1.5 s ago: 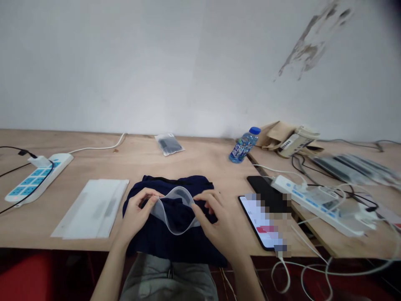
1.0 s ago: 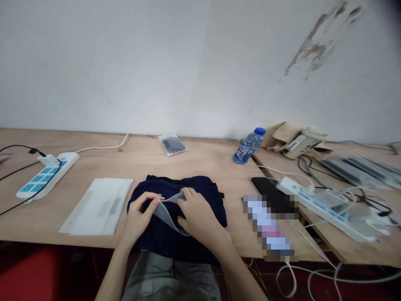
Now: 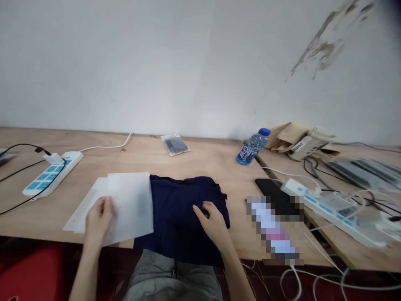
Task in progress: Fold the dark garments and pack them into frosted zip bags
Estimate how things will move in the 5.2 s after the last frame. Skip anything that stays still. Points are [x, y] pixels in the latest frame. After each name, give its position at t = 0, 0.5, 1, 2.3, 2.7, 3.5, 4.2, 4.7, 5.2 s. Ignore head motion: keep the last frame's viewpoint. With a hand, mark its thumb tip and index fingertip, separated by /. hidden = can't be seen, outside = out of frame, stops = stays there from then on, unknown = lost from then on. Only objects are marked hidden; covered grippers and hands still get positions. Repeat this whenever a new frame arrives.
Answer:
frosted zip bag: [127, 207] [97, 209] stops
navy garment: [187, 214] [186, 215] [182, 215] [179, 215] [173, 218] [180, 216] [181, 215] [183, 221] [180, 203]
left hand: [111, 198]/[113, 202] [92, 198]/[86, 193] [167, 216]/[170, 215] [149, 200]/[151, 199] [145, 204]/[150, 196] [144, 209]/[144, 193] [140, 226]/[142, 220] [108, 196]/[103, 186] [151, 170]/[148, 166]
right hand: [196, 204]/[196, 211] [203, 227]/[193, 206] [203, 220]/[189, 206] [215, 215]/[213, 213] [185, 228]/[185, 214] [235, 231]/[231, 215] [233, 225]/[224, 212] [286, 231]/[286, 213] [226, 181]/[222, 176]

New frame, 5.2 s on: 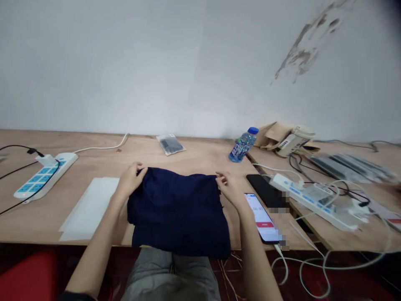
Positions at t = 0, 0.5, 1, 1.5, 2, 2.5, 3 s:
navy garment: [177, 199] [178, 207] stops
frosted zip bag: [170, 145] [170, 145] [170, 145] [171, 142] [185, 158] [185, 202] [186, 204]
navy garment: [171, 145] [171, 145] [171, 145] [172, 142] [187, 159] [189, 209] [187, 206]
left hand: [147, 168]/[145, 165] [173, 211]/[167, 189] unknown
right hand: [219, 176]/[216, 173] [193, 204]/[197, 190] [181, 162]/[180, 161] [170, 151]/[168, 151] [212, 143]/[210, 142] [200, 196]/[199, 191] [207, 190]/[204, 190]

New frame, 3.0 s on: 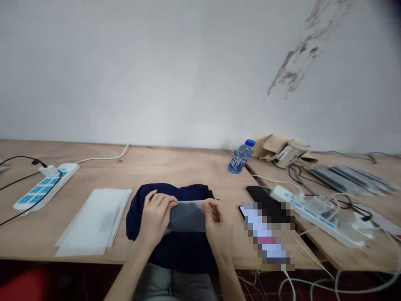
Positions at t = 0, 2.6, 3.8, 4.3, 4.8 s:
frosted zip bag: [185, 217] [97, 216] stops
navy garment: [186, 218] [188, 213] [174, 227] [176, 226] [182, 252]
right hand: [206, 202]/[203, 202] [207, 214]/[205, 206] [201, 215]/[189, 204] [218, 211]/[217, 212] [247, 233]/[243, 231]

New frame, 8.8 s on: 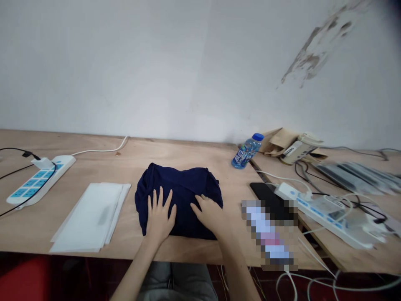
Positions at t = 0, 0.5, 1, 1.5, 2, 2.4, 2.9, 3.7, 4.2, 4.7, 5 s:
navy garment: [180, 196] [180, 196] [180, 196] [180, 196] [180, 198] [181, 197] [182, 215] [184, 214] [182, 216] [179, 217] [178, 217]
left hand: [174, 206]/[172, 190] [167, 183]/[167, 171] [157, 176]/[156, 168] [157, 176]/[155, 168] [151, 168]/[158, 165] [143, 173]/[145, 172] [134, 234]/[136, 230] [141, 193]/[141, 189] [195, 210]/[197, 202] [185, 195]/[187, 194] [208, 202]/[198, 199]
right hand: [194, 201]/[194, 193] [188, 189]/[188, 180] [191, 187]/[189, 179] [192, 185]/[191, 179] [204, 169]/[201, 169] [217, 177]/[213, 176] [226, 228]/[224, 226] [226, 200]/[226, 203] [213, 195]/[215, 197] [190, 213]/[181, 209] [198, 234]/[188, 231]

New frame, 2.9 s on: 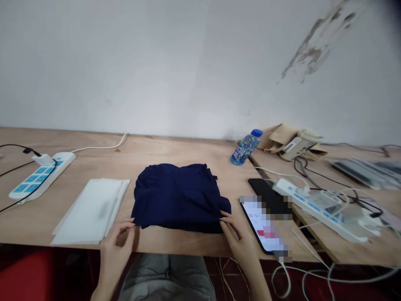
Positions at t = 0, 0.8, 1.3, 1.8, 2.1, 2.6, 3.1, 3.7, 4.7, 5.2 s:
navy garment: [179, 209] [181, 208] [178, 209] [176, 211] [175, 211] [180, 210] [160, 203] [162, 208] [161, 205] [171, 204]
left hand: [132, 228]/[134, 224] [139, 189]/[139, 185] [191, 205]/[194, 197] [182, 190]/[184, 189] [205, 197]/[195, 194] [199, 191]/[194, 194] [172, 184]/[163, 187] [165, 198]/[169, 187] [155, 198]/[156, 197] [165, 202]/[168, 201]
right hand: [223, 221]/[221, 220] [223, 195]/[223, 198] [210, 190]/[212, 192] [188, 208]/[179, 204] [194, 227]/[185, 224] [195, 212]/[199, 213] [169, 210]/[167, 200] [176, 211]/[169, 204] [169, 196]/[174, 198] [179, 193]/[181, 187]

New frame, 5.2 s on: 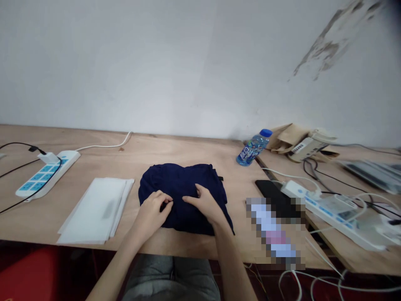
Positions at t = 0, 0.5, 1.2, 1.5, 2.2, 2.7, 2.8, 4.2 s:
frosted zip bag: [95, 210] [95, 210] [95, 210] [95, 210] [95, 210] [95, 210] [95, 210] [104, 202]
navy garment: [178, 207] [188, 202] [194, 201] [179, 206] [176, 211] [180, 214] [181, 213] [186, 211]
left hand: [170, 203]/[173, 202] [186, 186]/[193, 184] [187, 187]/[191, 186] [168, 192]/[176, 191] [183, 200]/[190, 188] [181, 201]/[183, 184] [166, 198]/[167, 183] [108, 206]/[109, 198]

